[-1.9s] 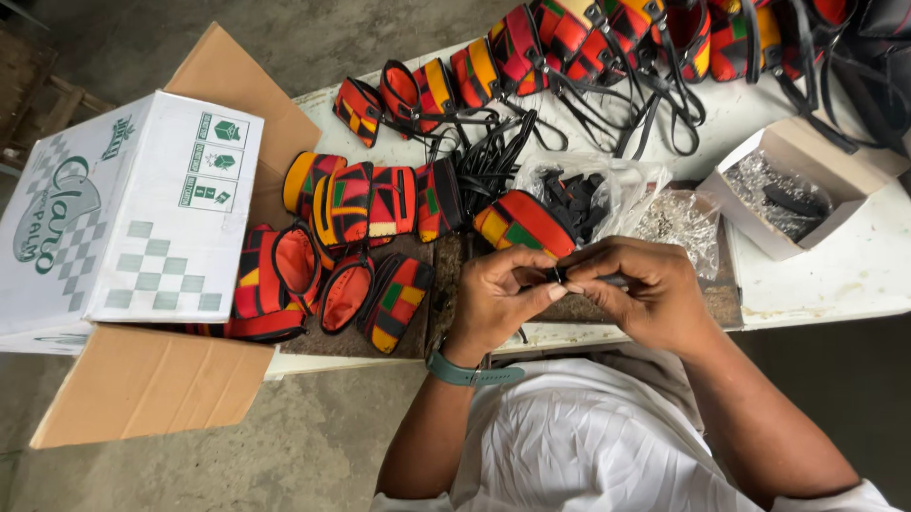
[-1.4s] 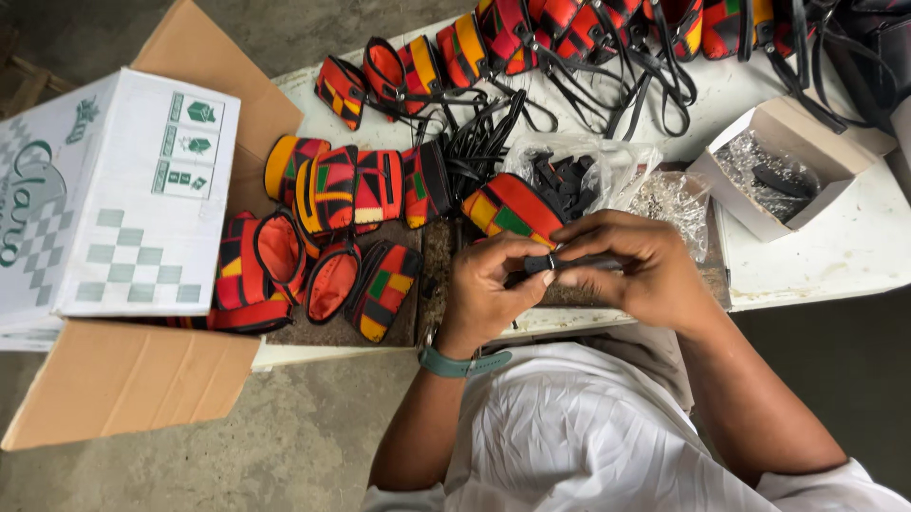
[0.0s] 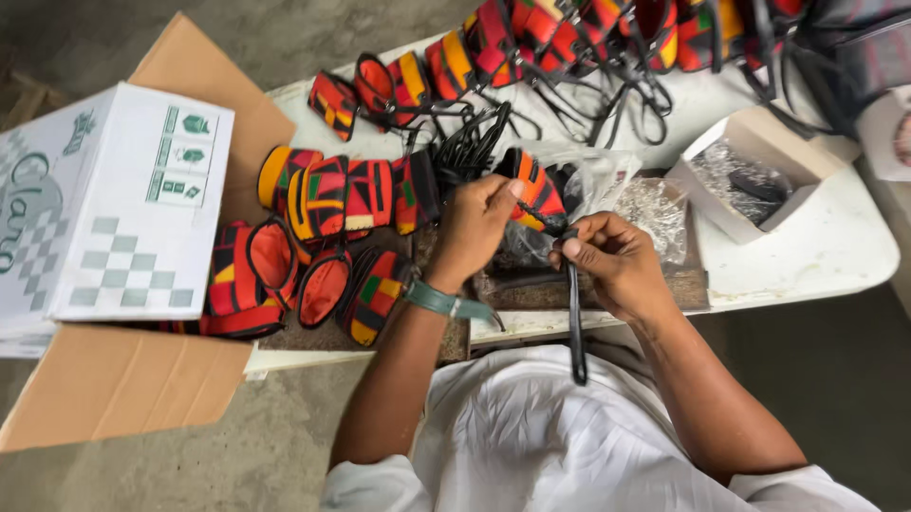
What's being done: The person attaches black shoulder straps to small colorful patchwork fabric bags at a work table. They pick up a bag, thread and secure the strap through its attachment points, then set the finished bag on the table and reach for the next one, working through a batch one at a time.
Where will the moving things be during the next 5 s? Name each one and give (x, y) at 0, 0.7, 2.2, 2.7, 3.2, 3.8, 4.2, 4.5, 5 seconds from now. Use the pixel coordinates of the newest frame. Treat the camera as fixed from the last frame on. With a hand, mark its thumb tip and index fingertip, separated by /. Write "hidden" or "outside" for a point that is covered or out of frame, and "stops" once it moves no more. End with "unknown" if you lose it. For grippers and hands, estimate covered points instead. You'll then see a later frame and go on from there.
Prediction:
patchwork pouch with orange zipper band: (532, 192) (520, 220) (524, 207) (523, 184) (517, 186) (529, 167) (520, 181) (514, 185) (509, 215)
black loop strap: (576, 316) (569, 294) (519, 332) (522, 304) (531, 315) (552, 303) (585, 308) (585, 302) (582, 322)
left hand: (512, 189)/(510, 202) (526, 229)/(534, 220) (513, 225)/(521, 213) (523, 211)/(527, 202) (522, 220)/(526, 208) (540, 219)/(541, 212) (549, 228)/(548, 221) (555, 240)/(554, 225) (562, 263)/(564, 254)
right hand: (575, 243)/(576, 235) (568, 233)/(562, 226) (744, 185)/(765, 184) (745, 192)/(755, 188) (759, 181)/(761, 170) (602, 234)/(605, 226) (570, 235)/(609, 209) (572, 241)/(613, 214) (575, 252)/(583, 210)

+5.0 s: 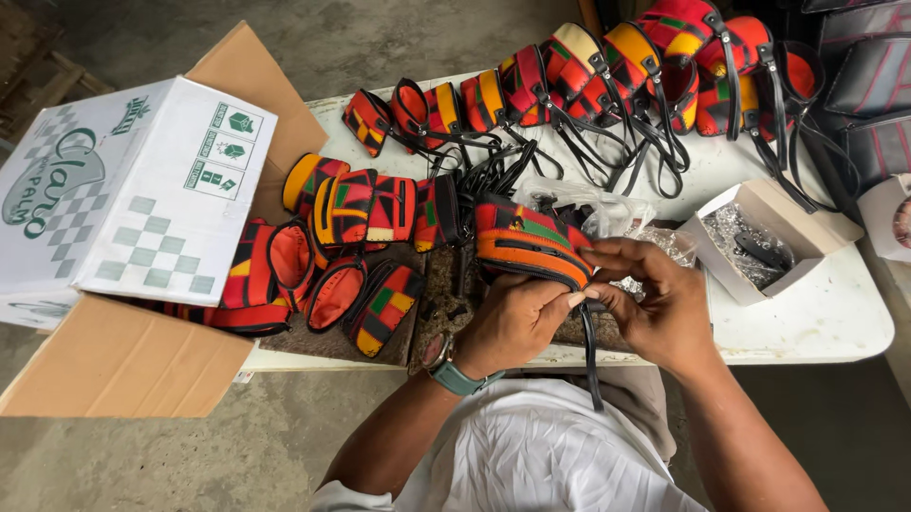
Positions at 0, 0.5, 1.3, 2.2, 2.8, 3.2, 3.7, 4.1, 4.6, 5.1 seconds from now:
patchwork pouch with orange zipper band: (531, 245) (543, 263) (554, 272) (540, 295) (545, 302) (555, 275) (546, 274) (545, 268) (553, 275) (555, 274)
black loop strap: (591, 356) (593, 379) hidden hidden hidden hidden hidden hidden hidden hidden
left hand: (578, 296)/(580, 287) (533, 265)/(548, 258) (534, 268)/(540, 266) (530, 274)/(532, 269) (529, 289)/(528, 292) (536, 267)/(539, 262) (525, 249)/(527, 257) (517, 241)/(523, 246) (538, 245)/(537, 250) (541, 251)/(537, 254)
right hand: (589, 287)/(601, 248) (589, 271)/(593, 238) (575, 267)/(583, 226) (565, 296)/(554, 282) (682, 304)/(655, 271) (736, 261)/(744, 253) (733, 270)/(740, 271) (769, 258)/(757, 245) (706, 230)/(703, 216) (598, 248)/(596, 234)

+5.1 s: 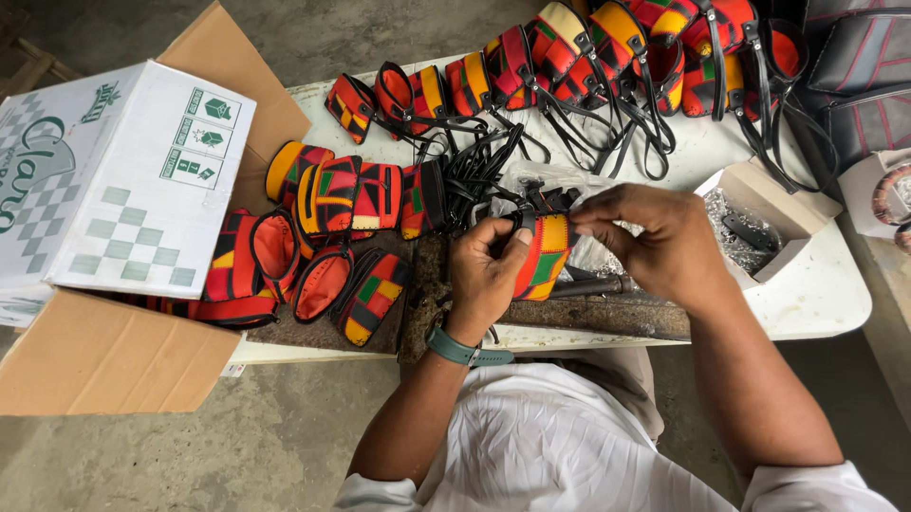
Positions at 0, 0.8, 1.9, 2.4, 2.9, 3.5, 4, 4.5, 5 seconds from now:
patchwork pouch with orange zipper band: (541, 256) (544, 222) (531, 237) (530, 241) (532, 267) (482, 377) (454, 418) (433, 380) (435, 389)
black loop strap: hidden (500, 196) (500, 206) (503, 211) (516, 232) (507, 299) (499, 351) (509, 339) (521, 348)
metal rivet punch rod: hidden hidden hidden hidden hidden (444, 256) (444, 256) (388, 272) (399, 351)
left hand: (527, 233)/(523, 237) (547, 235)/(544, 227) (554, 259)/(549, 246) (556, 264)/(551, 252) (565, 297)/(565, 286) (495, 329)/(495, 331) (454, 276)/(427, 279) (402, 291)/(398, 283) (418, 355)/(413, 343)
right hand: (581, 227)/(579, 214) (564, 241)/(571, 193) (566, 259)/(573, 244) (567, 267)/(571, 252) (574, 287)/(594, 245) (520, 404)/(519, 360) (494, 445)/(503, 417) (458, 396)/(453, 378) (467, 394)/(468, 376)

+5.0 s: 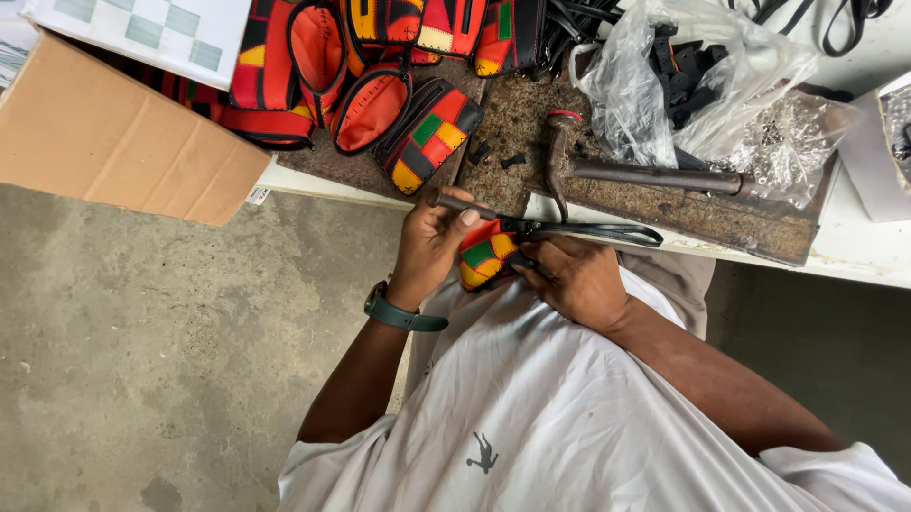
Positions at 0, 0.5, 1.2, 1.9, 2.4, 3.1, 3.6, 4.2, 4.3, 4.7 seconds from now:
patchwork pouch with orange zipper band: (487, 256) (493, 263) (511, 248) (513, 244) (513, 247) (494, 260) (498, 259) (494, 258) (484, 252) (493, 261)
black loop strap: (595, 232) (596, 234) (595, 224) (597, 221) (595, 222) (539, 205) (477, 181) (432, 198) (425, 200) (397, 211)
metal rivet punch rod: (463, 206) (489, 223) (500, 221) (502, 218) (498, 217) (492, 225) (497, 223) (475, 225) (436, 218) (486, 220)
claw hammer with metal handle: (633, 175) (633, 175) (622, 104) outside (663, 124) (668, 168) stops
left hand: (476, 216)/(470, 202) (501, 230)/(503, 216) (504, 227)/(505, 215) (507, 223)/(504, 208) (507, 225)/(503, 211) (491, 229)/(494, 220) (499, 231)/(501, 222) (486, 231)/(491, 217) (454, 219)/(456, 227) (497, 226)/(490, 209)
right hand: (519, 268)/(526, 250) (519, 279)/(525, 252) (621, 145)/(649, 117) outside (688, 162)/(683, 124) (551, 212)/(549, 193) (515, 310)/(522, 273) (522, 270)/(528, 247) (515, 273)/(521, 256) (512, 270)/(511, 246)

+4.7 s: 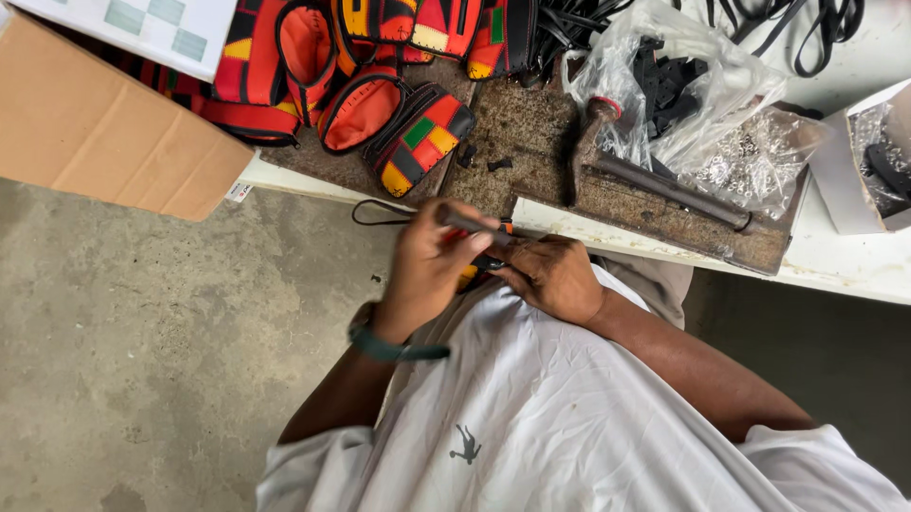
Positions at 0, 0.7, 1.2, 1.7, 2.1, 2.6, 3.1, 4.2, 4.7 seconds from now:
patchwork pouch with orange zipper band: (477, 267) (492, 255) (496, 254) (494, 250) (491, 259) (492, 244) (469, 265) (607, 123) (597, 122)
black loop strap: (382, 213) (399, 214) (401, 216) (397, 209) (398, 214) (401, 214) hidden (623, 41) (630, 45)
metal rivet punch rod: (473, 226) (490, 218) (493, 223) (493, 218) (491, 219) (472, 221) (475, 180) (459, 177) (459, 177)
claw hammer with metal handle: (648, 182) (648, 182) (662, 146) (746, 47) (572, 201) (634, 173) (723, 177) stops
left hand: (483, 232)/(477, 215) (496, 231)/(495, 217) (496, 234)/(498, 221) (495, 229)/(495, 215) (492, 228)/(492, 213) (480, 226)/(477, 209) (482, 179)/(473, 180) (580, 144)/(572, 92) (596, 167)/(590, 96)
right hand: (496, 277)/(496, 252) (552, 232)/(570, 208) (644, 163)/(673, 158) (761, 119)/(756, 96) (621, 211)/(605, 184) (647, 190)/(645, 156) (516, 271)/(495, 254) (654, 173)/(688, 114) (640, 137)/(639, 125)

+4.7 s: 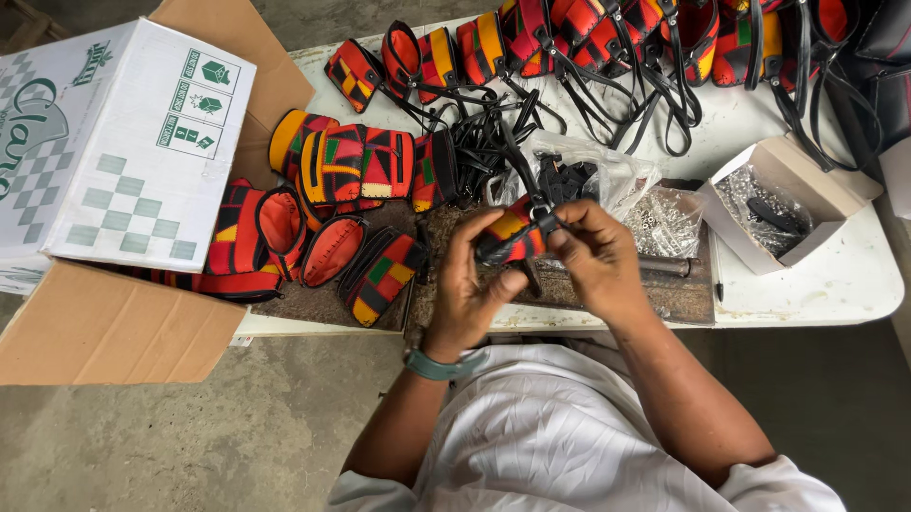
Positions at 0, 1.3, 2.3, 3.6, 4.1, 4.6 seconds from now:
patchwork pouch with orange zipper band: (512, 232) (500, 222) (552, 193) (469, 41) stops
black loop strap: (521, 171) (653, 166) (616, 121) (523, 104) stops
claw hammer with metal handle: (643, 263) (643, 263) (643, 263) (570, 250) (585, 261) (585, 261)
patchwork pouch with black zipper band: (433, 169) (433, 169) (433, 169) (431, 149) (483, 185) (504, 178)
left hand: (518, 269)/(496, 216) (530, 256)/(504, 224) (570, 277)/(552, 195) (436, 189)/(445, 149) (489, 252)/(499, 228) (499, 158)/(490, 128)
right hand: (552, 235)/(549, 225) (587, 211)/(578, 202) (566, 218)/(591, 177) (595, 260)/(600, 250) (504, 197)/(493, 189) (572, 129)/(529, 134)

